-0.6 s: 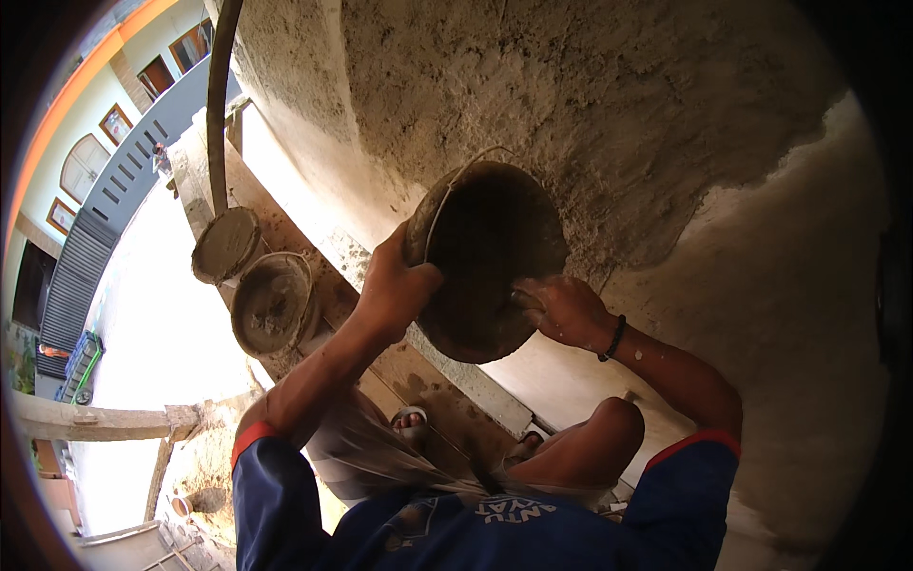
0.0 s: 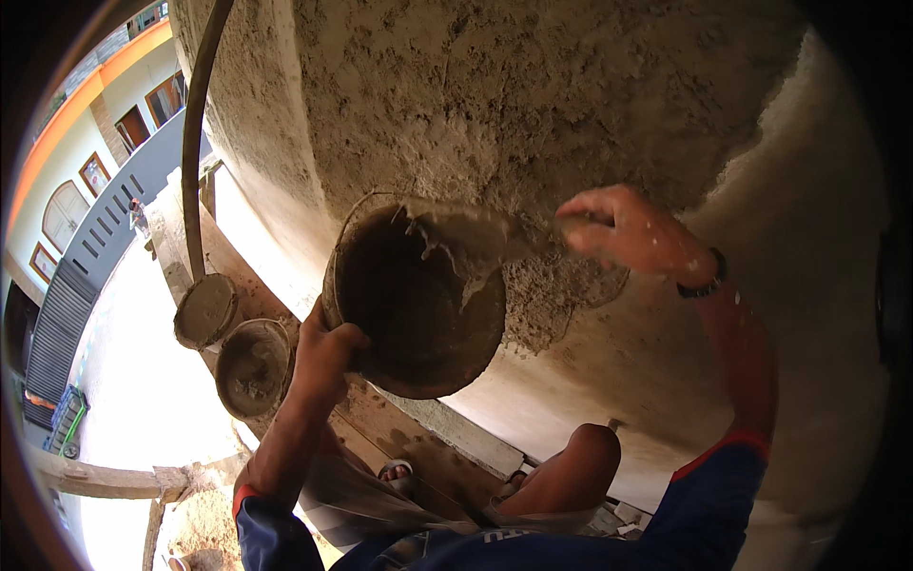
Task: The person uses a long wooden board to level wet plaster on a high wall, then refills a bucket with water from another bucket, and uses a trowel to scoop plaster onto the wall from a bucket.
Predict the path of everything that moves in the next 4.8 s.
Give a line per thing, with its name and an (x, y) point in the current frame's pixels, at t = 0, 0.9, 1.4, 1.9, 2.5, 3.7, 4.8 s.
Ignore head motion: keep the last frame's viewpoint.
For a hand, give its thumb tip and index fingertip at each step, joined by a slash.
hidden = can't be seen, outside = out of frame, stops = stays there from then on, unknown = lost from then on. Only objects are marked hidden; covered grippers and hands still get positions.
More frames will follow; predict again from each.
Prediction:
black plaster bucket with wire handle: (415, 297) (516, 332) (524, 327) (498, 342) (509, 343) (438, 301) (406, 290)
pointed trowel with wooden handle: (502, 233) (549, 342) (533, 347) (665, 227) (562, 337) (665, 101) (435, 322)
left hand: (362, 335)/(359, 295) (475, 342)/(478, 293) (471, 350)/(473, 298) (444, 369)/(446, 325) (463, 361)/(469, 310) (376, 337)/(374, 288) (349, 322)/(346, 267)
right hand: (579, 235)/(570, 203) (572, 350)/(566, 335) (577, 374)/(572, 341) (712, 264)/(718, 235) (579, 343)/(574, 328) (719, 154)/(719, 128) (460, 342)/(448, 310)

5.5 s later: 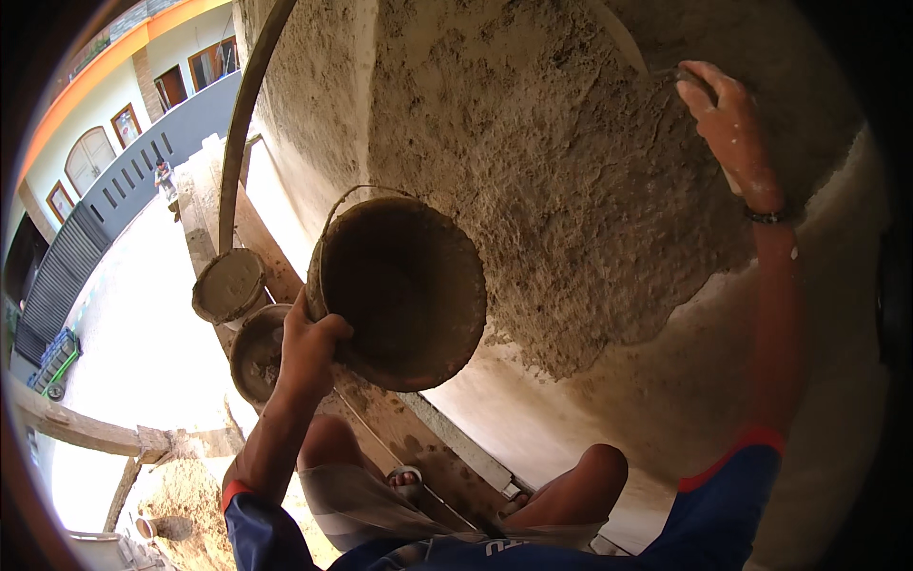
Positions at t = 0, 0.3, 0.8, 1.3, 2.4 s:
black plaster bucket with wire handle: (398, 293) (428, 294) (472, 304) (456, 269) (504, 312)
pointed trowel with wooden handle: (636, 60) (521, 278) (508, 322) (494, 289) (573, 301)
left hand: (343, 328)/(340, 280) (378, 325)/(376, 276) (422, 322)/(425, 266) (393, 300)/(392, 244) (454, 333)/(458, 273)
right hand: (679, 85)/(683, 65) (592, 278)/(578, 253) (538, 331)/(532, 317) (555, 316)/(553, 270) (588, 313)/(588, 294)

